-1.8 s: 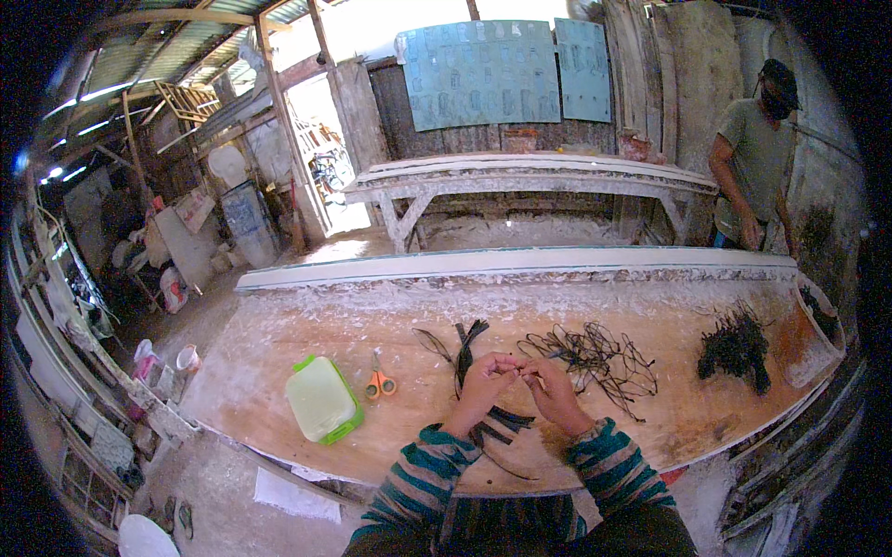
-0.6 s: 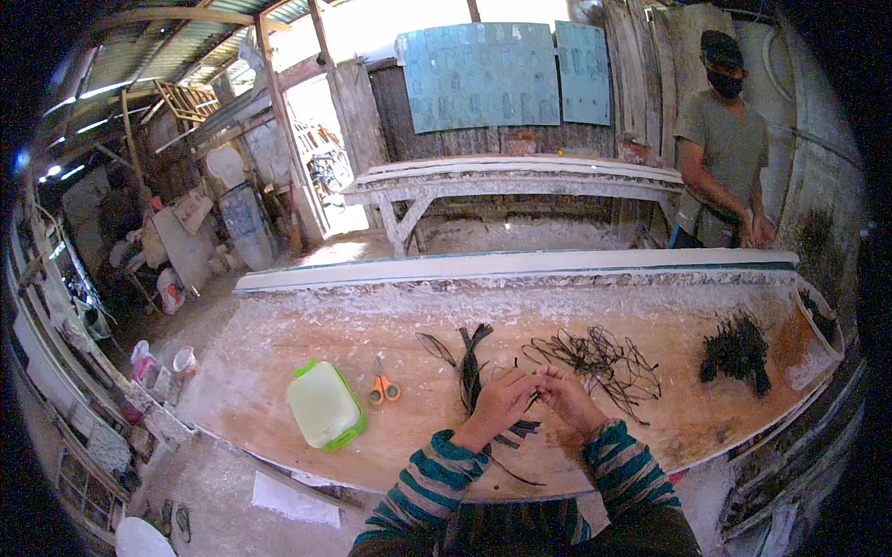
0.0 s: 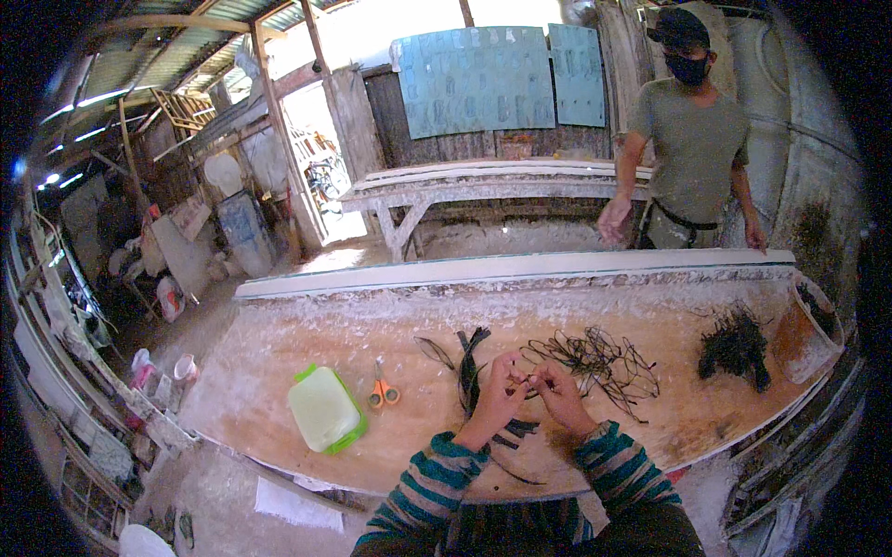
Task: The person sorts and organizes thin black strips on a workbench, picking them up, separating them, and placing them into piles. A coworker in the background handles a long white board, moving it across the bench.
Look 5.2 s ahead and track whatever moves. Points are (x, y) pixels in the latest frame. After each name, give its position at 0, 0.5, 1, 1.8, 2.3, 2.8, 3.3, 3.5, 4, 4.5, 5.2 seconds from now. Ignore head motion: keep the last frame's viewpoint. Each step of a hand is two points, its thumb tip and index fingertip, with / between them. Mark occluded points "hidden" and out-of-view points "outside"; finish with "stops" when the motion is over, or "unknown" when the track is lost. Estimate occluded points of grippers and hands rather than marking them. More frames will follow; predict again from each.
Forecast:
left hand: (526, 383)/(518, 354) (524, 386)/(523, 368) (528, 388)/(523, 371) (525, 381)/(505, 349) (524, 386)/(515, 354) (525, 381)/(518, 361) (525, 378)/(523, 374) stops

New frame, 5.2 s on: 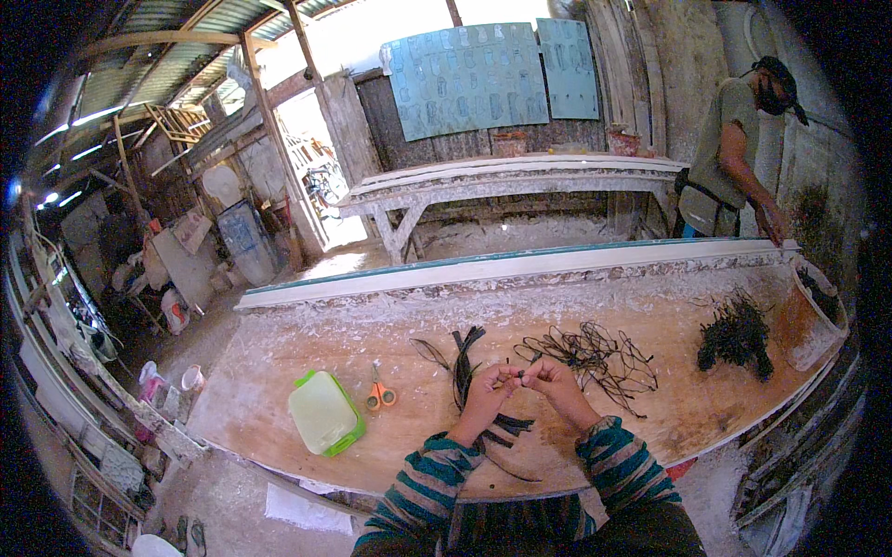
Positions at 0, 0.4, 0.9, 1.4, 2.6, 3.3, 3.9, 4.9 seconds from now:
thin black strip, knotted into a loop: (519, 375) (520, 376) (522, 384) (524, 398) (516, 376) (520, 376) (524, 371) (533, 363)
left hand: (519, 378)/(518, 372) (519, 381)/(519, 376) (521, 387)/(525, 388) (514, 394)/(518, 396) (516, 378)/(516, 374) (516, 373)/(514, 377) (511, 369)/(507, 371) (530, 388)/(530, 373)
right hand: (525, 378)/(526, 378) (524, 380)/(522, 375) (527, 387)/(524, 386) (537, 393)/(536, 382) (523, 382)/(521, 373) (526, 387)/(532, 386) (528, 378)/(529, 369) (541, 362)/(543, 363)

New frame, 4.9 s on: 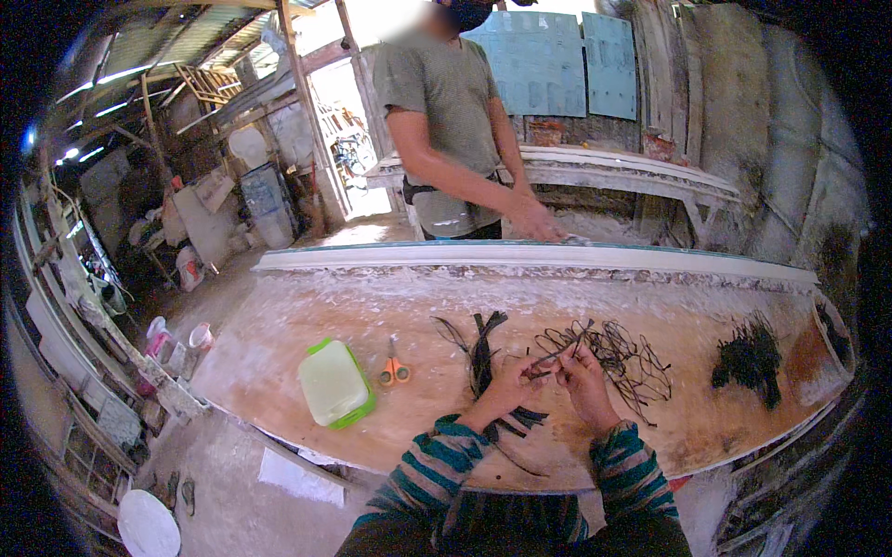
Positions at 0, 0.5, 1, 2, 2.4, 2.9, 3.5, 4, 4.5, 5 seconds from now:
thin black strip, knotted into a loop: (555, 356) (547, 361) (551, 356) (536, 362) (552, 371) (550, 358) (514, 366) (531, 365) (565, 373) (535, 352)
left hand: (548, 381)/(549, 366) (539, 367)/(536, 368) (533, 370)/(529, 366) (525, 356)/(523, 361) (545, 387)/(543, 386) (530, 364)/(527, 363) (498, 344)/(500, 339) (518, 355)/(519, 353) (548, 392)/(547, 394) (517, 352)/(514, 349)
right hand: (563, 356)/(565, 358) (558, 362)/(561, 361) (577, 351)/(575, 336) (558, 365)/(555, 353) (563, 360)/(572, 350) (575, 347)/(575, 341) (536, 392)/(527, 390) (543, 390)/(550, 390) (575, 352)/(576, 350) (569, 354)/(566, 353)

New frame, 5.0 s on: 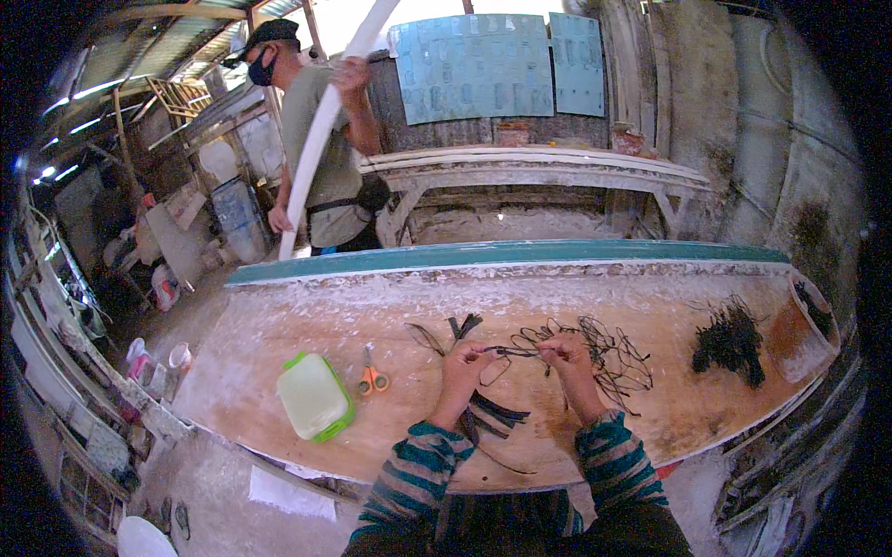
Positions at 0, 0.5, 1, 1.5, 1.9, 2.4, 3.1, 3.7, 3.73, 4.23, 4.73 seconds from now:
thin black strip, knotted into a loop: (511, 352) (489, 367) (504, 363) (545, 372) (518, 353) (491, 368) (526, 365) (539, 370) (538, 370) (489, 360) (496, 372)
left hand: (493, 353)/(490, 350) (473, 347)/(475, 343) (493, 356)/(493, 352) (530, 394)/(529, 393) (504, 357)/(499, 357) (481, 349)/(480, 347) (518, 382)/(518, 379) (533, 398)/(527, 400) (531, 394)/(525, 396) (477, 346)/(477, 342) (488, 352)/(481, 354)
right hand: (545, 352)/(542, 350) (514, 395)/(505, 394) (520, 389)/(525, 389) (556, 345)/(556, 339) (548, 350)/(546, 344) (515, 398)/(505, 397) (531, 367)/(538, 366) (555, 349)/(548, 341) (554, 348)/(548, 341) (516, 387)/(513, 386) (510, 407)/(509, 403)

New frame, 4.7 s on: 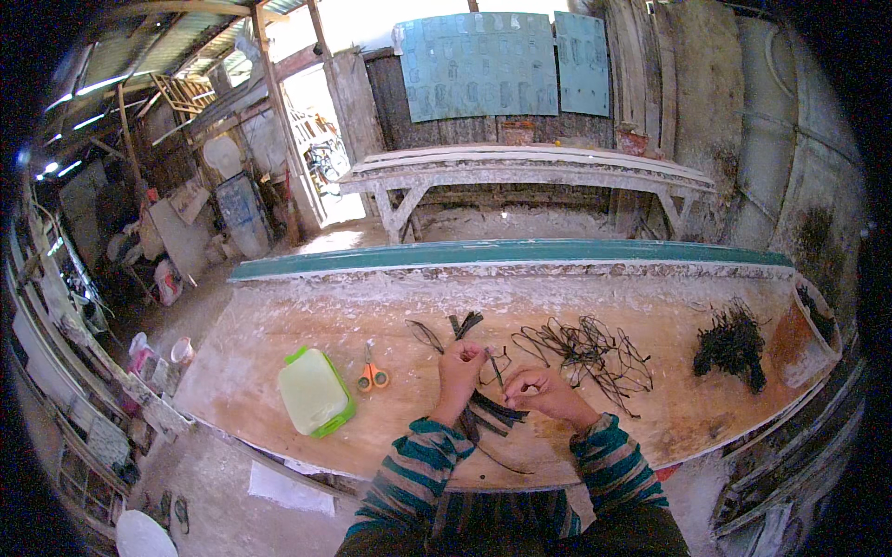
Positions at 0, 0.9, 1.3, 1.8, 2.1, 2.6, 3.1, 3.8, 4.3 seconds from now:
thin black strip, knotted into a loop: (496, 370) (514, 375) (531, 378) (543, 380) (537, 367) (498, 359) (492, 373) (514, 362) (541, 369)
left hand: (488, 350)/(482, 352) (513, 373)/(512, 375) (523, 386)/(524, 387) (544, 408)/(540, 414) (526, 387)/(527, 390) (481, 344)/(477, 342) (484, 350)/(479, 348) (508, 363)/(505, 359) (533, 396)/(535, 395)
right hand: (509, 406)/(509, 402) (518, 387)/(529, 386) (532, 363)/(540, 362) (539, 355)/(539, 353) (549, 342)/(546, 343) (520, 377)/(520, 376) (504, 407)/(501, 402) (523, 371)/(532, 371) (546, 351)/(547, 351)

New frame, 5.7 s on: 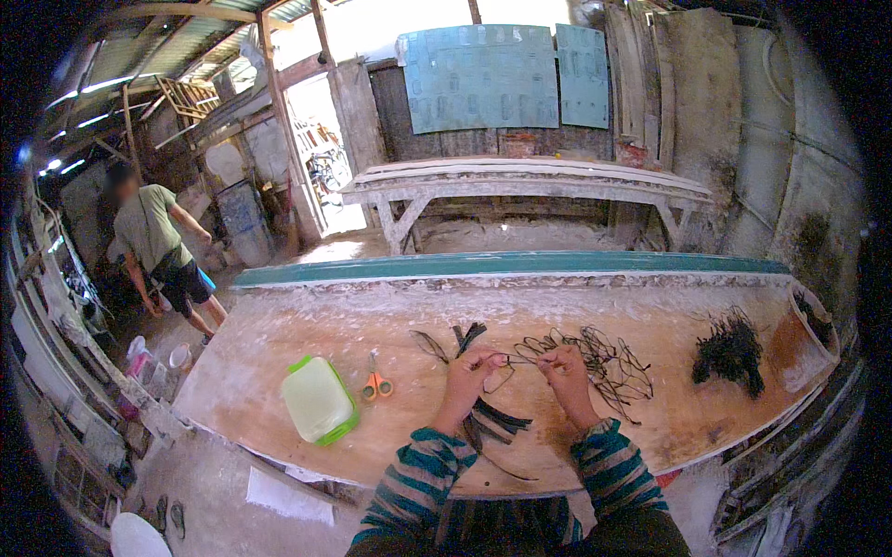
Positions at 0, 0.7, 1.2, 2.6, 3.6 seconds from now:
thin black strip, knotted into a loop: (519, 362) (497, 368) (538, 360) hidden hidden
long flat black strip: hidden hidden (466, 391) (496, 371) (503, 375)
left hand: (498, 358)/(500, 360) (471, 352)/(475, 354) (459, 347)/(460, 353) (492, 334)/(491, 341) (493, 350)/(486, 353)
right hand: (541, 363)/(544, 361) (519, 384)/(525, 382) (536, 367)/(538, 364) (500, 367)/(496, 362) (507, 371)/(505, 372)

